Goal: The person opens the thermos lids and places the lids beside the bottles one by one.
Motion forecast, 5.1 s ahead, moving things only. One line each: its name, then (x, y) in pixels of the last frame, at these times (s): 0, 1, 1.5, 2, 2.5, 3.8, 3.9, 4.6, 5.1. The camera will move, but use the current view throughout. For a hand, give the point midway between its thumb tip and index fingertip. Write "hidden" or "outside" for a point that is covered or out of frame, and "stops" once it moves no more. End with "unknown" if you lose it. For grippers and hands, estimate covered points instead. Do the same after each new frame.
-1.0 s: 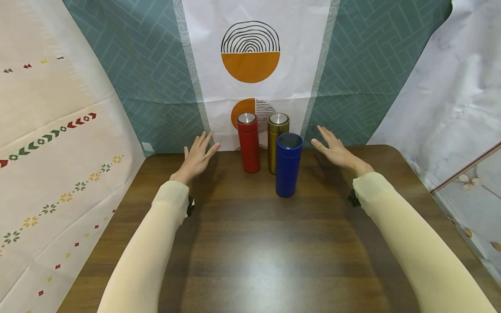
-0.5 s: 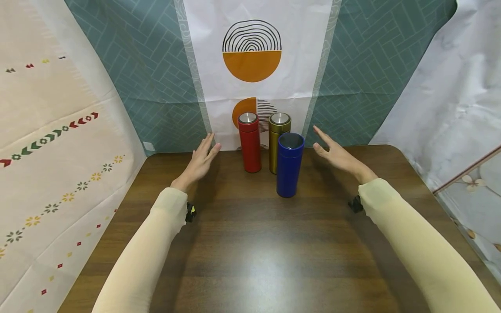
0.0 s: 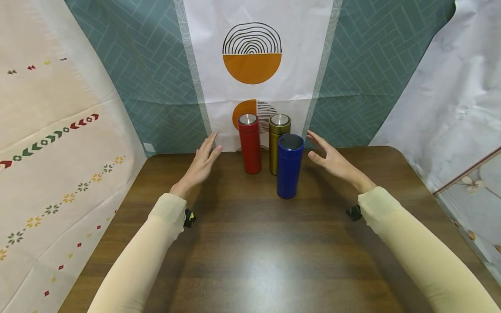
blue thermos bottle: (289, 174) (289, 174) (289, 174) (289, 174) (289, 174) (274, 187) (273, 189) (271, 200) (271, 199)
blue thermos lid with dark top: (291, 144) (291, 144) (291, 144) (291, 144) (291, 144) (276, 156) (275, 159) (271, 171) (271, 171)
left hand: (216, 139) (228, 144) (238, 144) (249, 143) (257, 143) (256, 149) (257, 150) (268, 166) (269, 167)
right hand: (306, 142) (293, 160) (291, 162) (288, 163) (286, 163) (270, 174) (269, 177) (266, 189) (267, 189)

